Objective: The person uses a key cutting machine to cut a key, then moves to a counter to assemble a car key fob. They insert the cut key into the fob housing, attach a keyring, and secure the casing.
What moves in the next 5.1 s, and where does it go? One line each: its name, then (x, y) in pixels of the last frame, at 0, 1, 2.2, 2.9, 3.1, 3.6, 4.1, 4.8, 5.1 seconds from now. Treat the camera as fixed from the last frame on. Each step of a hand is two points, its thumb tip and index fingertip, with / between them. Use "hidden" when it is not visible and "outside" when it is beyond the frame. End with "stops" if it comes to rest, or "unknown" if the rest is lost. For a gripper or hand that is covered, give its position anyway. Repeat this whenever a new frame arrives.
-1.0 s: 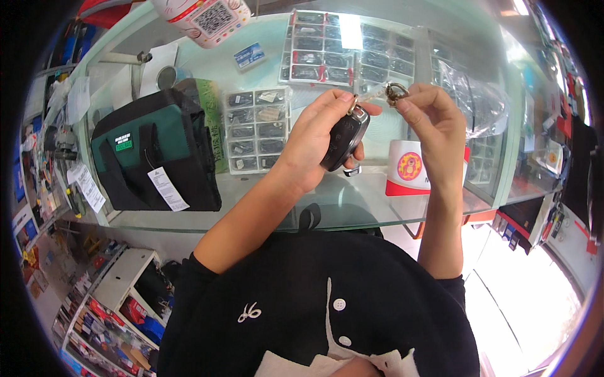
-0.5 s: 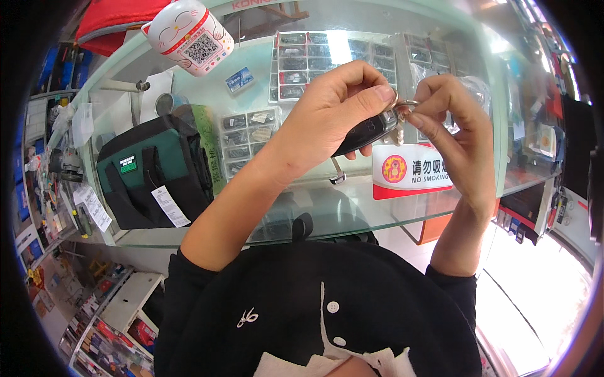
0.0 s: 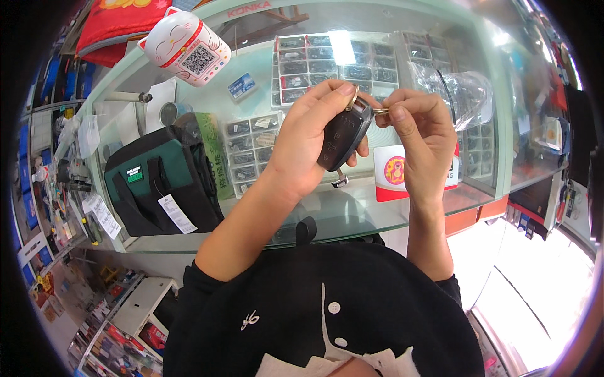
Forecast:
black car key fob with metal ring: (343, 135) (341, 154) (333, 165) (335, 172) (332, 173) (335, 176) (343, 178) (346, 188) (346, 187)
brown leather keychain with gold clasp and keys: (381, 113) (368, 121) (363, 122) (355, 127) (358, 123) (368, 121) (376, 123) stops
left hand: (339, 83)/(363, 97) (344, 112)/(361, 119) (327, 111)/(360, 138) (320, 112)/(361, 145) (316, 114)/(360, 145) (323, 118)/(364, 146) (323, 121)/(360, 143) (336, 137)/(353, 155) (336, 136)/(352, 156)
right hand: (396, 109)/(396, 110) (387, 125)/(393, 123) (407, 117)/(400, 120) (387, 130)/(386, 127) (381, 128)/(385, 126) (387, 122)/(393, 119) (353, 174)/(363, 167) (352, 169)/(362, 166) (351, 167)/(360, 164)

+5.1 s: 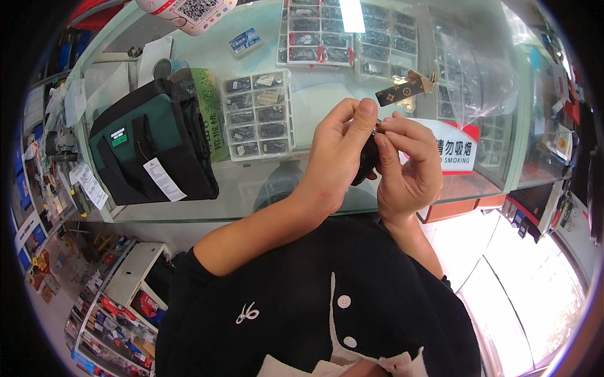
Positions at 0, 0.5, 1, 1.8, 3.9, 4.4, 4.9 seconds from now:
black car key fob with metal ring: (367, 158) (370, 147) (370, 132) (370, 136) (377, 147) stops
left hand: (362, 96)/(376, 123) (363, 113)/(386, 115) (357, 120)/(377, 112) (378, 153)/(376, 111) (367, 115)/(391, 119) (367, 120)/(390, 121) (364, 120)/(385, 119)
right hand: (374, 136)/(387, 133) (387, 129)/(398, 128) (370, 140)/(385, 126) (382, 149)/(402, 143) (389, 147)/(406, 143) (395, 145)/(410, 141) (389, 149)/(403, 141)

